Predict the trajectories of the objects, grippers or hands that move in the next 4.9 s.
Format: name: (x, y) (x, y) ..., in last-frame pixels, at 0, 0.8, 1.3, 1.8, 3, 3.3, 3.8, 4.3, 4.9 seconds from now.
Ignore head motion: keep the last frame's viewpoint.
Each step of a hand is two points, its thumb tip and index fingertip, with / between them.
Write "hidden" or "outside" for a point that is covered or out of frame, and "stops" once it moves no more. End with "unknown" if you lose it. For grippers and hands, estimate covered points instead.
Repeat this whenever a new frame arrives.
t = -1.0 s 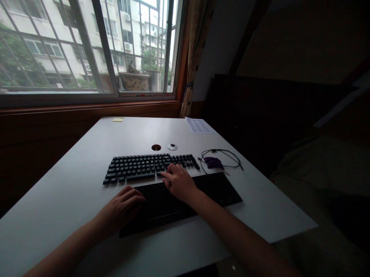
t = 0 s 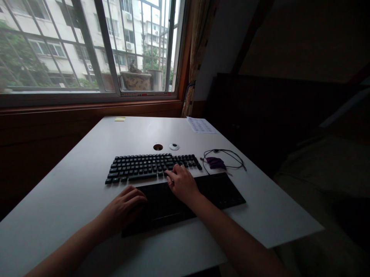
black keycap puller with metal ends: (172, 182) (177, 180) (201, 165) (241, 194) (238, 193) (207, 186) (160, 186) (160, 188) (174, 186)
left hand: (142, 206)/(148, 204) (142, 205)/(147, 204) (142, 205)/(147, 204) (142, 206)/(148, 204) (141, 206)/(150, 202) (142, 205)/(150, 201) (142, 201)/(144, 191) (141, 200)/(143, 197) (138, 199)/(140, 193)
right hand: (169, 178)/(166, 173) (175, 177)/(172, 173) (196, 161)/(190, 160) (229, 191)/(233, 200) (223, 190)/(227, 199) (197, 181)/(197, 188) (151, 184)/(152, 189) (151, 187)/(152, 192) (163, 181)/(164, 189)

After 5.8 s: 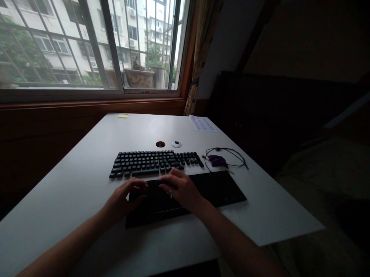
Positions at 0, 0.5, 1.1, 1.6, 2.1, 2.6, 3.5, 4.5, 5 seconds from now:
black keycap puller with metal ends: (169, 189) (195, 169) (199, 172) (195, 174) (193, 174) (192, 174) (190, 175) (234, 176) (240, 196)
left hand: (143, 195)/(146, 186) (143, 196)/(149, 195) stops
right hand: (162, 187)/(160, 181) (191, 171)/(189, 170) (194, 170)/(189, 168) (191, 172)/(186, 169) (188, 172)/(184, 168) (187, 172)/(184, 168) (185, 173)/(181, 168) (229, 171)/(224, 180) (228, 193)/(227, 196)

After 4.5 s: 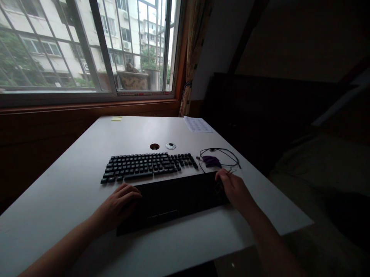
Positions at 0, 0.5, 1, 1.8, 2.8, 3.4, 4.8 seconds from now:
black keycap puller with metal ends: (225, 176) (232, 196) (232, 192) (209, 182) (155, 186) (154, 186) (151, 196)
left hand: (136, 201)/(141, 200) (136, 201)/(141, 200) (136, 201)/(142, 200) (137, 201)/(142, 200) (138, 199)/(140, 192) (136, 198)/(139, 195) (137, 201)/(137, 196)
right hand: (220, 172)/(217, 180) (220, 193)/(220, 197) (222, 190)/(222, 197) (200, 179)/(198, 184) (149, 184)/(146, 190) (149, 184)/(143, 190) (144, 201)/(143, 194)

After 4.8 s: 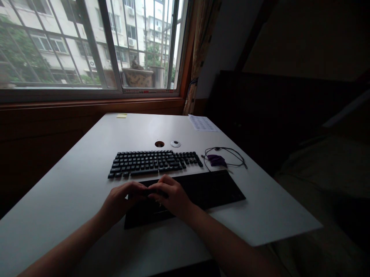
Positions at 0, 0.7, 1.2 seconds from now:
black keycap puller with metal ends: (157, 192) (171, 181) (197, 168)
left hand: (143, 196)/(144, 192) (142, 194)/(142, 187) (144, 199)/(148, 199)
right hand: (150, 197)/(149, 189) (166, 183)/(164, 178) (193, 170)/(192, 168)

